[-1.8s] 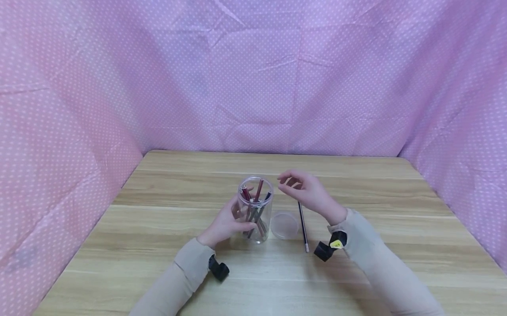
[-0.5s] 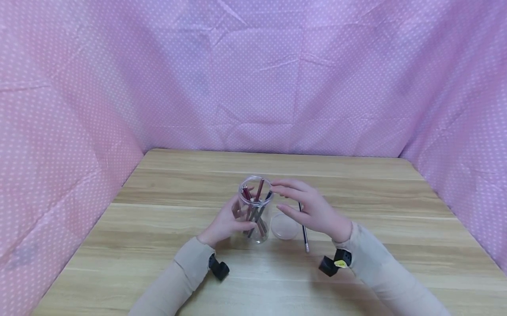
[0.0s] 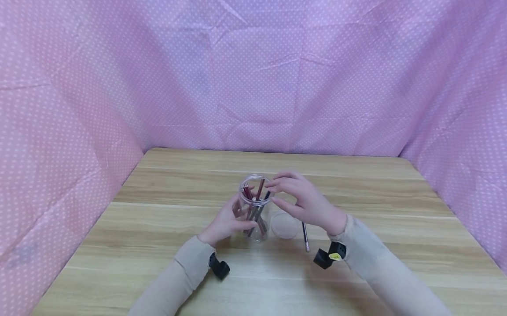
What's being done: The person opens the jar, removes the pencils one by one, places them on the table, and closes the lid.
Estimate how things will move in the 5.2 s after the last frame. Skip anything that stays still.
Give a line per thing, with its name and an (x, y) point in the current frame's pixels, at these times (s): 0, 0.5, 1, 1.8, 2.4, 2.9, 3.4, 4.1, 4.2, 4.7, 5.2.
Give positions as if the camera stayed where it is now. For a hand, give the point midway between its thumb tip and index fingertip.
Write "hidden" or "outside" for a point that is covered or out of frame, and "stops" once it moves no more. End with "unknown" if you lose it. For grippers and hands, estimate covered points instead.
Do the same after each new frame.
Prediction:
blue striped pencil: (260, 212) (256, 213) (254, 210) (255, 210) (257, 204) (269, 182) (270, 172) (285, 150) (288, 151) (304, 185) (315, 203)
right hand: (267, 197) (262, 193) (256, 191) (254, 193) (255, 185) (268, 153) (271, 137) (295, 107) (297, 109) (303, 147) (311, 167)

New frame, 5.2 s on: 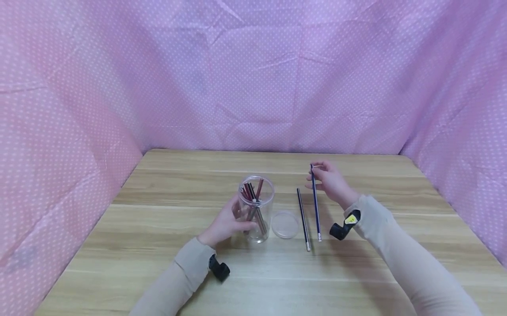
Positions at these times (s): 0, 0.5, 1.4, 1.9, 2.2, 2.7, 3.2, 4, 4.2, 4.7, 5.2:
blue striped pencil: (315, 203) (316, 208) (313, 218) (311, 218) (309, 218) (310, 218) (312, 219) stops
right hand: (311, 166) (313, 178) (303, 189) (301, 191) (300, 191) (300, 191) (302, 190) (297, 175) (289, 177) (276, 181) (272, 182)

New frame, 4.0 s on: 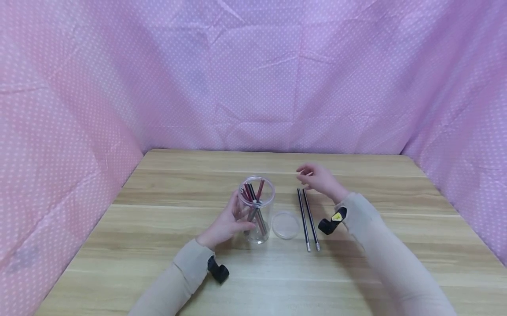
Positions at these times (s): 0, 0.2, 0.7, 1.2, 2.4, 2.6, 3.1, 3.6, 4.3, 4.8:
red striped pencil: (257, 201) (257, 201) (257, 201) (257, 201) (257, 201) (257, 201) (256, 206) (254, 209) stops
right hand: (297, 175) (289, 176) (275, 180) (270, 180) (264, 184) (263, 184) (260, 191) (256, 197) (252, 195) (251, 197)

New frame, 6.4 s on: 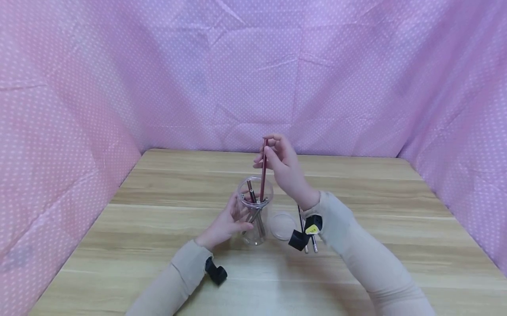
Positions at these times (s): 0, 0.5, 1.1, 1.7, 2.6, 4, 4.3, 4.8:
red striped pencil: (263, 176) (270, 164) (283, 161) (298, 183) (321, 210) (318, 216) (315, 217) (314, 218)
right hand: (262, 143) (271, 129) (303, 124) (304, 150) (315, 178) (307, 187) (306, 189) (305, 192)

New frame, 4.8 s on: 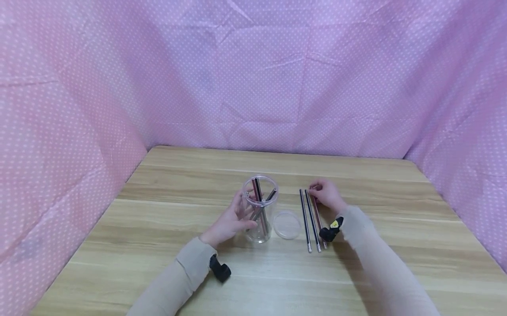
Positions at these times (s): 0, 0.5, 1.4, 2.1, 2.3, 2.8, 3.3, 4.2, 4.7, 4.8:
right hand: (309, 191) (309, 192) (310, 179) (284, 181) (279, 179) (275, 187) (280, 192) (275, 197) (265, 194) (264, 195)

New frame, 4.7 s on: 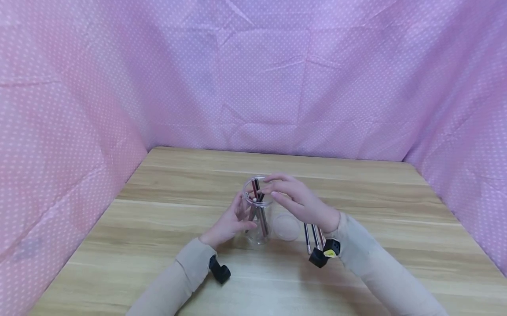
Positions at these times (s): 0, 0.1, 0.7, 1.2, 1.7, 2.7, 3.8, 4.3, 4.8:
black striped pencil: (257, 211) (256, 210) (253, 209) (252, 209) (253, 203) (270, 180) (290, 163) (298, 185) (308, 200)
right hand: (264, 194) (263, 195) (255, 195) (251, 194) (250, 183) (275, 144) (307, 127) (309, 151) (313, 166)

